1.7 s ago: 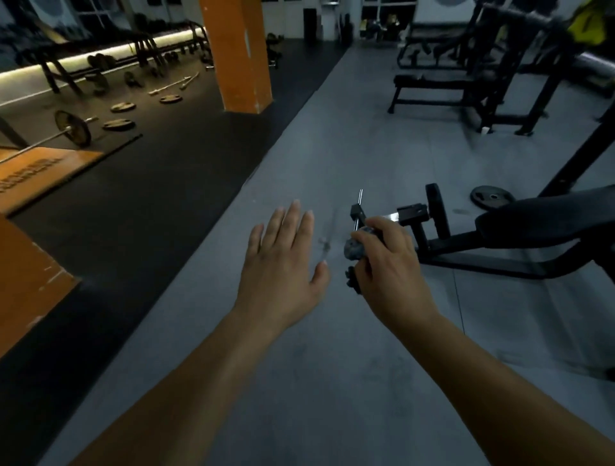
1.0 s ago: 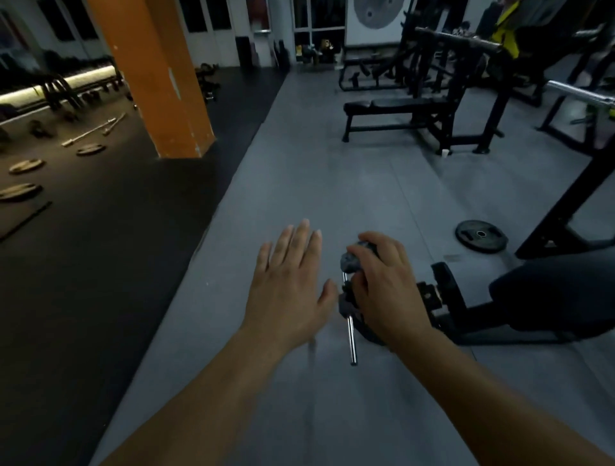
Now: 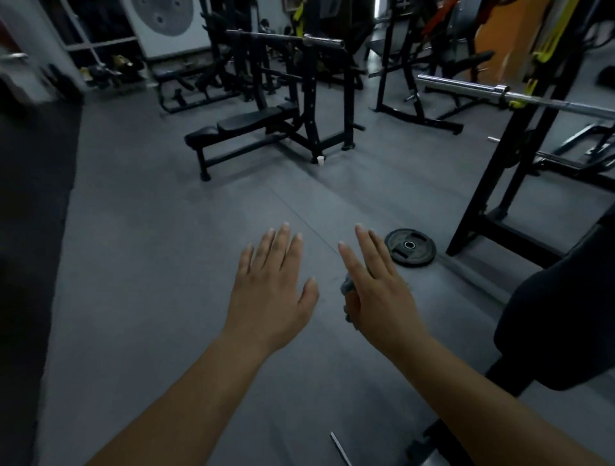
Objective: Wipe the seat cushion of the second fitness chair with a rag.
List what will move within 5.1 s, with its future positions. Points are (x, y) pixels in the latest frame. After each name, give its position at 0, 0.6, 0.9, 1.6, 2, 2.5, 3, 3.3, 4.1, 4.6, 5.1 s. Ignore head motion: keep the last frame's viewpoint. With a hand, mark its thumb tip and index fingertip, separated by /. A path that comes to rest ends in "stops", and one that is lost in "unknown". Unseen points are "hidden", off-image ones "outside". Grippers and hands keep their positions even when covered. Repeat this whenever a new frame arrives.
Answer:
blue-gray rag: (350, 294) (370, 191) (446, 177) (576, 132) outside outside outside outside outside outside outside
left hand: (312, 275)/(297, 227) (341, 167)/(353, 145) (422, 148)/(440, 131) (559, 110)/(587, 98) outside outside outside outside outside outside outside
right hand: (351, 287)/(347, 242) (373, 205)/(378, 175) (449, 186)/(462, 160) (577, 137)/(598, 122) outside outside outside outside outside outside outside

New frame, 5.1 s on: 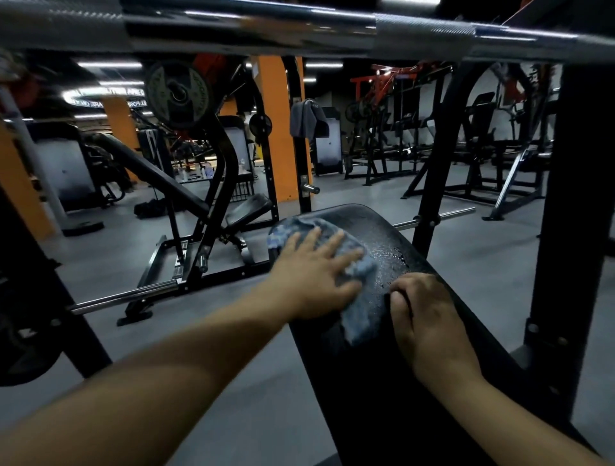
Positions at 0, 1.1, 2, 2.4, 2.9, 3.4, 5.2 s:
blue-gray rag: (338, 269) (370, 284) (373, 284) (362, 266) (392, 339) (431, 322) (496, 412)
left hand: (360, 276)/(361, 240) (386, 311)/(401, 274) (381, 320)/(400, 281) (330, 241)/(343, 220) (369, 261)/(381, 237) (386, 286)/(405, 263) (429, 365)/(465, 328)
right hand: (397, 292)/(396, 291) (393, 373)/(386, 320) (399, 372)/(395, 344) (318, 291)/(332, 251) (372, 381)/(374, 341) (394, 322)/(412, 303) (474, 405)/(502, 379)

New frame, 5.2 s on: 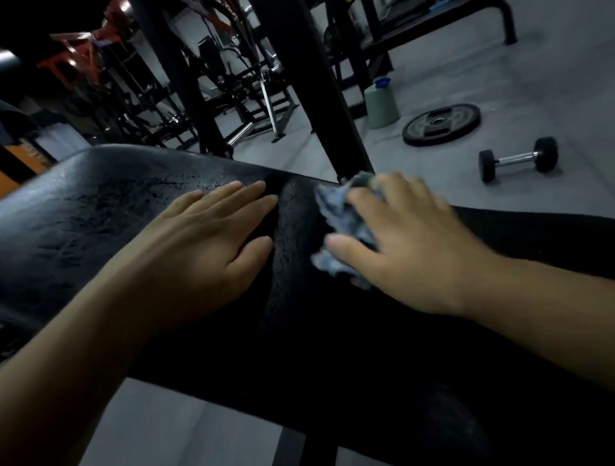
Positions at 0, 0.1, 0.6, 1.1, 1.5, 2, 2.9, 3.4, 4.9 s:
blue-gray rag: (348, 223) (336, 222) (396, 285) (583, 391) (574, 373) (560, 271) outside outside outside
left hand: (267, 233)/(281, 182) (273, 232)/(285, 185) (336, 239)/(331, 190) (357, 243)/(337, 192) (462, 293)/(412, 225) (463, 287)/(423, 222) (571, 297)/(515, 230) (567, 297)/(515, 229) outside
right hand: (327, 229)/(335, 196) (300, 248)/(304, 204) (379, 340)/(343, 275) outside/(479, 336) outside/(484, 321) (543, 300)/(494, 230) outside/(568, 298) outside outside

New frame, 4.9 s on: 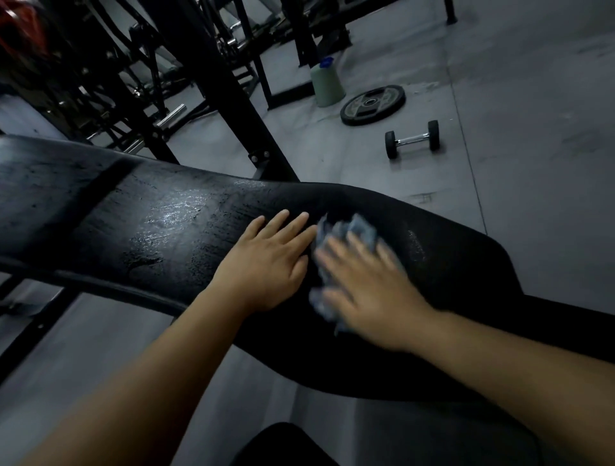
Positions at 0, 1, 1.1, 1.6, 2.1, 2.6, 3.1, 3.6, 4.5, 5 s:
blue-gray rag: (344, 264) (436, 265) (418, 258) (367, 234) (414, 273) (482, 279) (423, 241) (458, 312) (469, 282) (483, 323)
left hand: (307, 256)/(315, 223) (358, 268)/(368, 244) (360, 265)/(360, 231) (344, 241)/(330, 209) (353, 249)/(347, 216) (414, 278)/(404, 238) (415, 269)/(407, 228) (410, 268)/(402, 229) (433, 271)/(420, 234) (431, 269)/(420, 231)
right hand: (323, 287)/(317, 242) (419, 271)/(417, 232) (388, 256)/(397, 221) (343, 227)/(342, 196) (404, 289)/(388, 246) (458, 259)/(466, 231) (406, 222)/(406, 200) (442, 331)/(422, 286) (466, 307)/(460, 269) (485, 297)/(451, 271)

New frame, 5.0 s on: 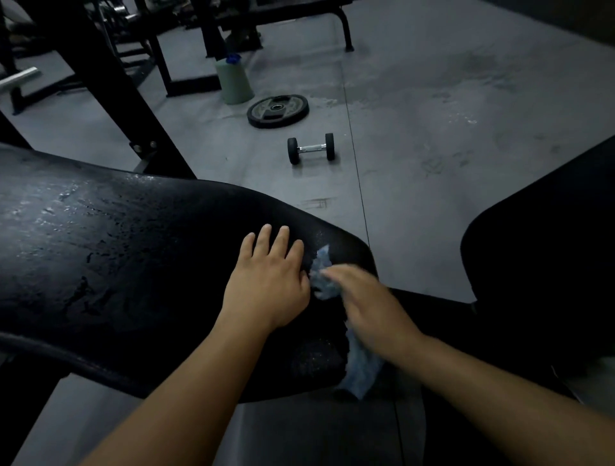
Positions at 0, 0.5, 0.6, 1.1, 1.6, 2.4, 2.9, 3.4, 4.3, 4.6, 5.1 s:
blue-gray rag: (344, 312) (331, 279) (333, 278) (342, 291) (330, 283) (332, 270) (307, 239) (331, 233) (331, 268) (334, 258) (317, 295)
left hand: (305, 267)/(299, 232) (307, 266)/(300, 232) (307, 267)/(300, 233) (302, 266)/(298, 231) (277, 265)/(276, 232) (320, 237)/(309, 237) (278, 210)/(290, 184) (303, 224)/(298, 193) (310, 253)/(314, 208) (270, 243)/(272, 218) (259, 252)/(265, 231)
right hand: (346, 289)/(321, 268) (324, 313)/(315, 275) (327, 308)/(312, 271) (338, 302)/(321, 274) (324, 252)/(301, 229) (324, 239)/(322, 214) (319, 252)/(310, 240) (355, 203)/(371, 211) (336, 254)/(338, 245) (315, 280)/(332, 285) (310, 306)/(296, 268)

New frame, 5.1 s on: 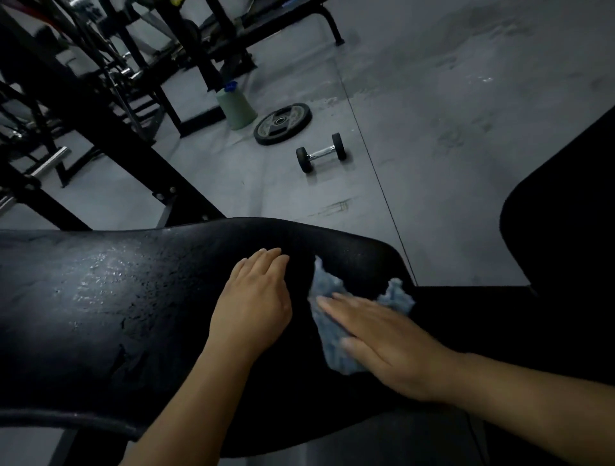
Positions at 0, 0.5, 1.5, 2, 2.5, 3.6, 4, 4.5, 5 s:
blue-gray rag: (346, 317) (348, 278) (262, 334) (294, 296) (283, 262) (254, 272) (242, 278) (163, 366) (210, 335)
left hand: (279, 282)/(283, 258) (267, 290)/(268, 263) (236, 295)/(237, 256) (212, 300)/(221, 253) (214, 291)/(211, 250) (159, 306)/(174, 252) (152, 298)/(168, 249) (120, 326)/(133, 292) (110, 321)/(115, 279)
right hand: (341, 332)/(320, 292) (352, 287)/(346, 254) (267, 352)/(249, 309) (292, 306)/(287, 268) (268, 264)/(277, 234) (228, 252)/(244, 221) (216, 261)/(231, 224) (154, 398)/(138, 341) (209, 339)/(182, 300)

